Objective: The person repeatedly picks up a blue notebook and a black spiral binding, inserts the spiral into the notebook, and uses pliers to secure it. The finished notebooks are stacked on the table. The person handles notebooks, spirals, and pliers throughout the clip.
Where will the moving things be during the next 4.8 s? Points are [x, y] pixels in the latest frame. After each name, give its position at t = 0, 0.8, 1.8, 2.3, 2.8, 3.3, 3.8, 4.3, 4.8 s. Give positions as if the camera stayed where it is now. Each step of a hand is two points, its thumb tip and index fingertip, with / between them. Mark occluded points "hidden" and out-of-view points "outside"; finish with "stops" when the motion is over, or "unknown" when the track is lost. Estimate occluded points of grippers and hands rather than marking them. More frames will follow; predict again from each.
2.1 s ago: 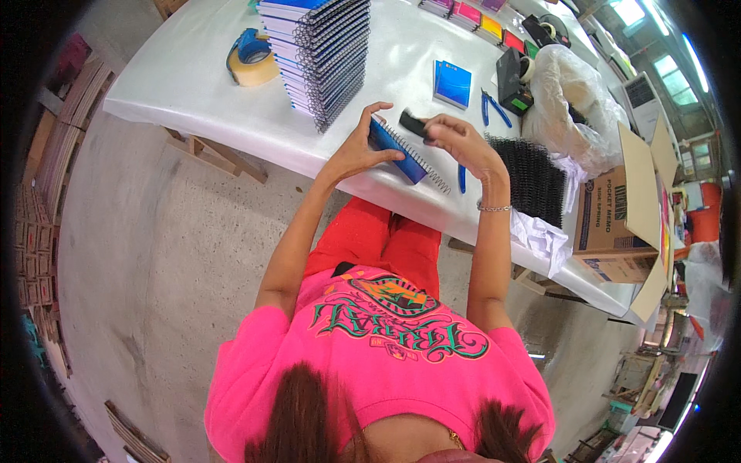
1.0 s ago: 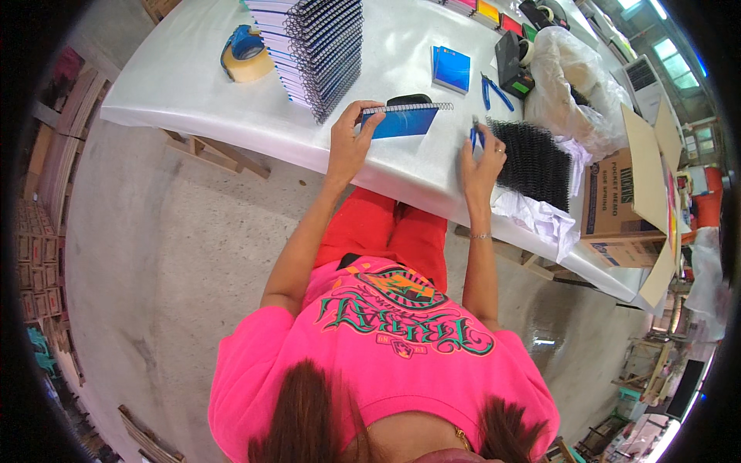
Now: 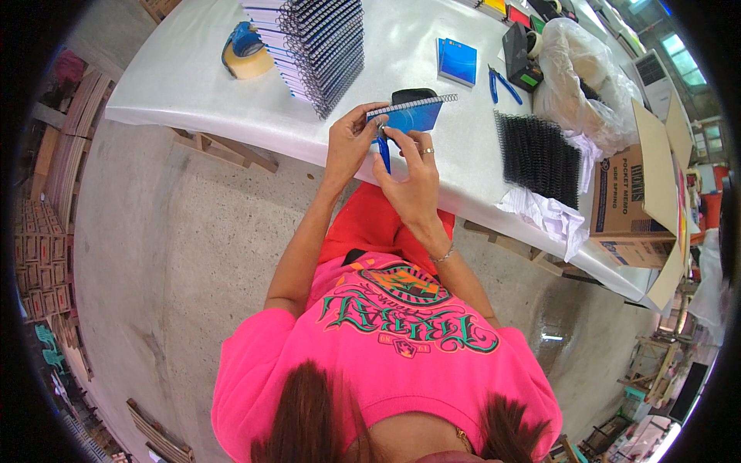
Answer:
blue notebook: [410, 117] [409, 116] outside outside outside stops
blue notebook: [459, 60] [459, 60] [459, 60] [459, 60] [459, 60] [478, 60] [492, 107] [439, 149] [430, 146]
black spiral binding: [412, 104] [410, 104] outside outside outside stops
blue-handled pliers: [383, 146] [386, 168] [479, 132] stops
left hand: [380, 120]/[386, 104] [373, 122]/[382, 109] outside outside [255, 11]/[225, 6] [412, 111]/[417, 110] [451, 104]/[471, 85] [415, 138]/[425, 132] [437, 161]/[426, 134]
right hand: [380, 158]/[391, 130] [379, 156]/[384, 138] [459, 136]/[460, 122] [467, 110]/[474, 99] [446, 70]/[479, 68] [468, 79]/[486, 74] [476, 109]/[481, 92] [533, 172]/[542, 173] [537, 174]/[540, 175]

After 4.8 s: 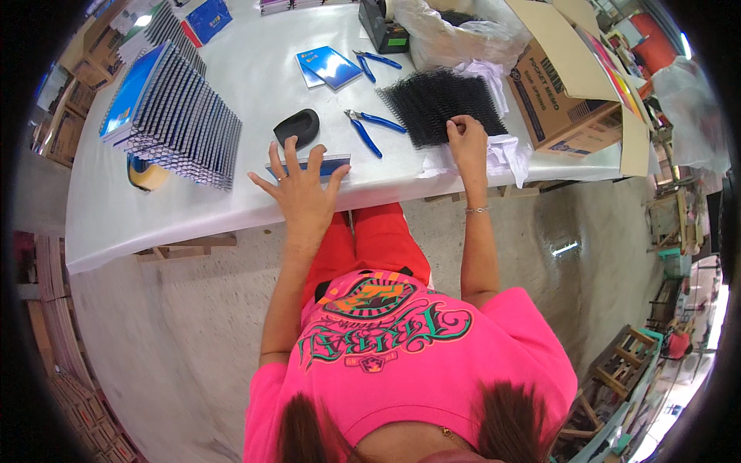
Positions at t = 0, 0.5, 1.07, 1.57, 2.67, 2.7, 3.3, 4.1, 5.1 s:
blue notebook: [315, 168] [313, 167] [315, 168] [312, 170] [305, 172] [303, 172] [261, 185] [276, 182] [279, 185]
black spiral binding: [461, 125] [478, 116] [378, 148] [371, 152] [360, 149] [359, 149] [346, 172] [376, 179] [358, 175]
black rubber pad: [296, 128] [296, 128] [296, 128] [296, 128] [296, 128] [296, 128] [301, 128] [341, 143] [336, 139]
left hand: [343, 170]/[319, 152] [356, 163]/[323, 158] [353, 162]/[327, 155] [353, 163]/[328, 154] [332, 160]/[305, 141] [331, 160]/[302, 142] [301, 174]/[264, 158] [318, 169]/[276, 145] [320, 173]/[269, 131]
right hand: [449, 123]/[453, 122] [474, 110]/[474, 105] [366, 154]/[371, 140] [363, 158]/[364, 146] [352, 151]/[353, 149] [351, 152]/[353, 149] [305, 147]/[301, 123] [347, 172]/[338, 141] [342, 154]/[348, 147]

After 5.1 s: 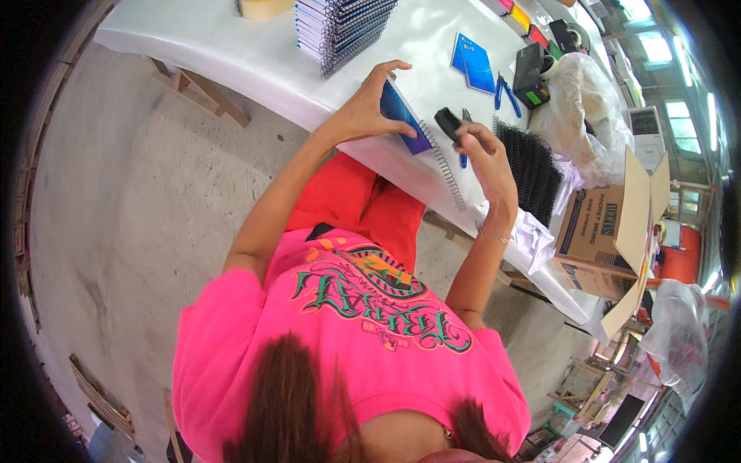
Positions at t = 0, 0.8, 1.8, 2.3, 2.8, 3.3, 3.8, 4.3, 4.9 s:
blue notebook: [403, 117] [400, 116] [403, 113] [413, 113] [412, 113] [413, 116] [414, 111] [411, 110] [421, 111]
black spiral binding: [443, 166] [436, 157] [424, 148] [436, 136] [433, 129] [424, 114] [426, 101] stops
black rubber pad: [449, 124] [437, 123] [461, 114] [448, 101] [450, 98] [437, 88] [455, 101] stops
blue-handled pliers: [465, 145] [465, 145] [465, 145] [465, 145] [465, 145] [465, 145] [473, 132] [450, 131] [414, 135]
left hand: [415, 136]/[408, 66] [408, 141]/[404, 63] [390, 104]/[408, 72] [407, 95]/[416, 72] [405, 88]/[419, 68] [408, 85]/[419, 62] [397, 96]/[396, 81] [395, 98]/[394, 87] [381, 102]/[394, 89]
right hand: [447, 138]/[450, 137] [445, 150]/[444, 142] [488, 128]/[465, 125] [445, 118]/[444, 121] [460, 100]/[447, 105] [427, 91]/[438, 89] [456, 141]/[483, 126] [408, 148]/[445, 116] [374, 152]/[404, 117]

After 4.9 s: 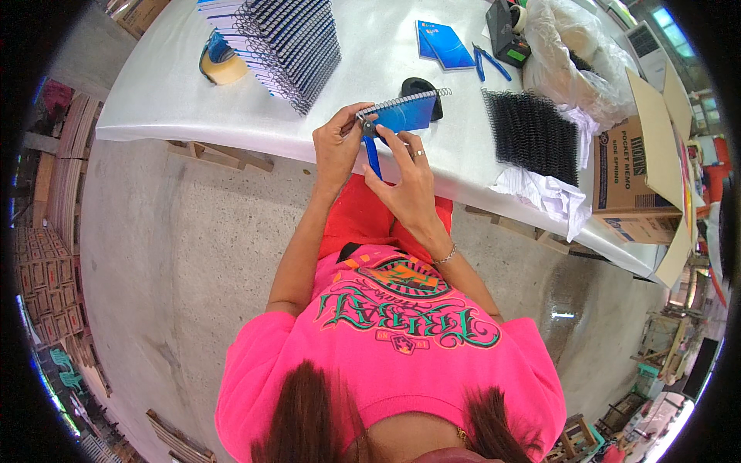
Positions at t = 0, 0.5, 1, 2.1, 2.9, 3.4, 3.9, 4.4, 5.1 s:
blue notebook: [403, 113] [405, 115] [297, 3] outside outside stops
blue notebook: [447, 45] [447, 45] [447, 45] [447, 45] [444, 46] [444, 70] [385, 125] stops
black spiral binding: [404, 101] [405, 100] outside hidden hidden hidden hidden hidden hidden
black spiral binding: hidden hidden hidden hidden hidden hidden hidden [577, 162] [432, 129]
blue-handled pliers: [372, 148] [388, 161] [466, 114] [465, 113] [475, 116] stops
left hand: [361, 119]/[368, 103] [370, 120]/[371, 105] [240, 7]/outside outside outside [431, 60]/[452, 45] [371, 117]/[380, 107] [413, 139]/[386, 116] [413, 136]/[389, 118]
right hand: [368, 168]/[382, 127] [400, 147]/[383, 143] [455, 121]/[469, 103] [454, 121]/[465, 105] [449, 65]/[465, 46] [446, 82]/[477, 16] [547, 158]/[557, 156] [577, 152]/[577, 149] [426, 133]/[431, 122]

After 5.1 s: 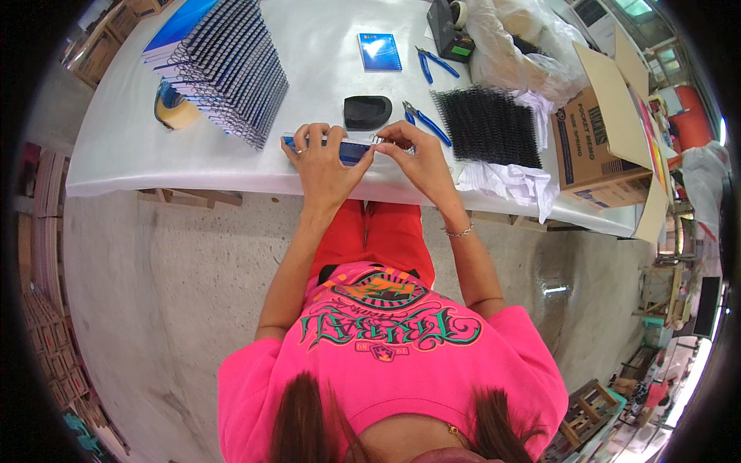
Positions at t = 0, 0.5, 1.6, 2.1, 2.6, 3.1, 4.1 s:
black spiral binding: [386, 141] [386, 142] [384, 141] [394, 163] [403, 164] [405, 165] [386, 156]
black rubber pad: [367, 111] [367, 111] [361, 112] [373, 109] [370, 124] [384, 122] [361, 133]
left hand: [368, 152]/[343, 138] [368, 150]/[342, 134] [341, 148]/[309, 131] [345, 154]/[309, 121] [348, 153]/[313, 122] [354, 155]/[322, 123] [356, 153]/[316, 102]
right hand: [380, 147]/[383, 135] [378, 145]/[379, 136] [368, 124]/[369, 107] [384, 112]/[377, 109] [370, 148]/[378, 121] [394, 139]/[393, 135] [380, 139]/[379, 135]

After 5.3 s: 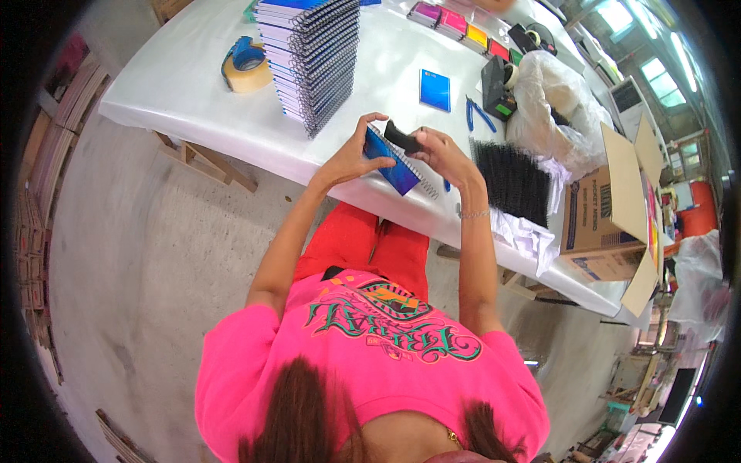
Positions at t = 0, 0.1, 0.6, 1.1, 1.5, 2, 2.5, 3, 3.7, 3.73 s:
blue notebook: [391, 162] [391, 159] [401, 150] [403, 151] [405, 151] [405, 151] [374, 125] outside outside outside
black spiral binding: [408, 162] [405, 159] [403, 135] [411, 142] [411, 141] [411, 140] [375, 101] hidden hidden hidden
black rubber pad: [402, 138] [396, 137] [423, 133] stops
blue-handled pliers: [447, 184] [447, 184] [447, 184] [450, 174] [381, 167] [377, 182] [460, 155] [455, 156] [444, 171] [444, 171]
left hand: [394, 164]/[383, 115] [395, 164]/[383, 115] [389, 145]/[374, 124] [381, 144]/[381, 138] [374, 148]/[382, 137] [370, 148]/[380, 135] [340, 121]/[337, 99] outside outside outside
right hand: [411, 135]/[407, 145] [406, 140]/[405, 149] [437, 144]/[453, 130] [430, 181]/[459, 162] [372, 185]/[387, 156] [378, 175]/[374, 165] [449, 165]/[456, 149] [443, 162]/[452, 148] [448, 129]/[457, 119] [447, 123]/[455, 113]

